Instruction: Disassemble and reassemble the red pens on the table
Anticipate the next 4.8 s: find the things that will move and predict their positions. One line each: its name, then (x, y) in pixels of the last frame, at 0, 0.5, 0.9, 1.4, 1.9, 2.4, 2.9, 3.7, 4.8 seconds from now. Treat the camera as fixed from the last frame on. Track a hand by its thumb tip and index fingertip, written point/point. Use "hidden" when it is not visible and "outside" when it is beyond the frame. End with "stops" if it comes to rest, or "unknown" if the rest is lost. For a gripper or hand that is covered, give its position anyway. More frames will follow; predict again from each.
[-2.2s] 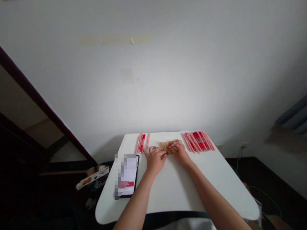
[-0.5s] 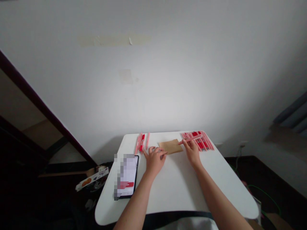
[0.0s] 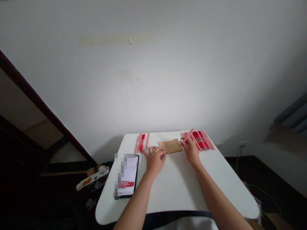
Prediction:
brown paper sheet: (171, 146) (171, 146) (171, 146) (171, 146) (171, 146) (169, 146) (168, 141) stops
left hand: (165, 155)/(168, 152) (165, 156)/(167, 153) (165, 155)/(167, 153) (165, 156)/(167, 153) (165, 155)/(167, 153) (164, 155)/(166, 151) (165, 153)/(165, 147) (163, 150)/(164, 144) (151, 148)/(149, 143)
right hand: (182, 141)/(180, 142) (186, 140)/(187, 138) (197, 139)/(198, 140) (196, 141)/(196, 143) (194, 141)/(194, 140) (176, 152)/(174, 152) (175, 150)/(172, 147) (175, 150)/(172, 143) (178, 151)/(173, 146)

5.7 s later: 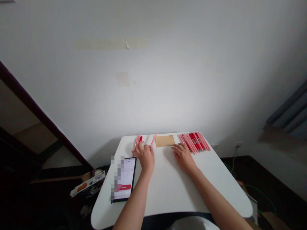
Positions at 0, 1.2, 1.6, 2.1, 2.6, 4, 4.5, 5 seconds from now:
red pen: (153, 141) (168, 149) stops
left hand: (150, 147)/(150, 148) (161, 152)/(162, 149) (161, 151)/(162, 150) (159, 152)/(162, 152) (158, 153)/(161, 156) (160, 150)/(160, 154) (162, 153)/(161, 152) (163, 153)/(161, 147)

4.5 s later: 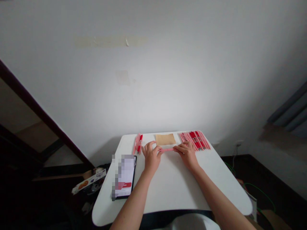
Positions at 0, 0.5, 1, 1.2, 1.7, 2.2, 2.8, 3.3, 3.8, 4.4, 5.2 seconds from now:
red pen: (167, 149) (167, 149) (167, 150) (167, 150) (168, 149) (168, 150) (167, 150) (168, 150) (167, 149) (174, 148) (180, 145)
right hand: (175, 149)/(173, 147) (175, 149)/(173, 147) (175, 150)/(173, 147) (175, 149)/(173, 147) (175, 149)/(173, 147) (175, 149)/(173, 147) (175, 149)/(173, 147) (175, 149)/(173, 147) (176, 149)/(173, 147) (179, 147)/(176, 145) (182, 145)/(180, 143)

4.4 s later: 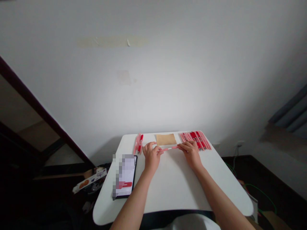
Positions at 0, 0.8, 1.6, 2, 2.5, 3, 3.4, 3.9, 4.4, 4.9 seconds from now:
red pen: (174, 148) (180, 145) (181, 144) (180, 144) (180, 144) (179, 145) (179, 145) (176, 148) (171, 153) (170, 153)
white pen refill with pink end: (167, 149) (166, 147) (158, 140) stops
left hand: (162, 152)/(161, 151) (159, 149)/(158, 149) (155, 147)/(153, 149) (153, 148)/(151, 150) (153, 151)/(150, 151) (154, 149)/(151, 150) (155, 149)/(151, 150) (162, 153)/(161, 149) (165, 155)/(165, 153) (165, 155)/(165, 153)
right hand: (179, 147)/(177, 145) (183, 145)/(181, 143) (183, 145)/(181, 143) (182, 145)/(180, 143) (182, 145)/(180, 144) (182, 145)/(180, 144) (181, 145)/(180, 144) (178, 148)/(176, 146) (174, 153)/(171, 150) (174, 152)/(171, 150)

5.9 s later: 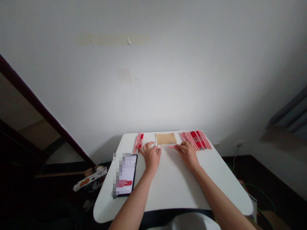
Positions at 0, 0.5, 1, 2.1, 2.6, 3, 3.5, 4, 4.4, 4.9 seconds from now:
left hand: (160, 149)/(159, 151) (160, 150)/(159, 152) (161, 150)/(159, 151) (166, 154)/(166, 152) (166, 154)/(166, 152) (164, 152)/(164, 152) (164, 151)/(163, 152) (163, 151)/(163, 151) (161, 150)/(160, 150) (161, 149)/(160, 150)
right hand: (176, 148)/(175, 146) (177, 147)/(175, 146) (177, 147)/(175, 146) (174, 152)/(171, 149) (175, 151)/(172, 149) (176, 148)/(174, 147) (175, 149)/(173, 147) (176, 150)/(173, 149) (175, 151)/(172, 151) (174, 152)/(171, 151)

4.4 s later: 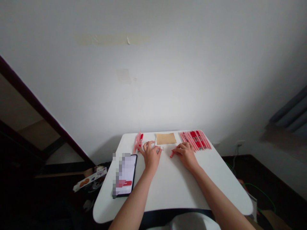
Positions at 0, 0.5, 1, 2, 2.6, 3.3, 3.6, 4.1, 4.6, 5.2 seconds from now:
white pen refill with pink end: (155, 140) (155, 140) (155, 140) (156, 140) (158, 140) (168, 149) (170, 149) (170, 149) (168, 147) (168, 146)
left hand: (161, 150)/(160, 150) (160, 149)/(160, 150) (158, 149)/(157, 149) (154, 148)/(153, 149) (155, 146)/(154, 147) (164, 149)/(163, 150) (164, 150)/(163, 150) (163, 149)/(163, 149) (160, 148)/(160, 147) (158, 148)/(158, 147)
right hand: (175, 151)/(172, 151) (174, 152)/(171, 151) (172, 153)/(169, 151) (174, 152)/(171, 151) (175, 151)/(171, 148) (176, 148)/(173, 144) (175, 149)/(173, 147) stops

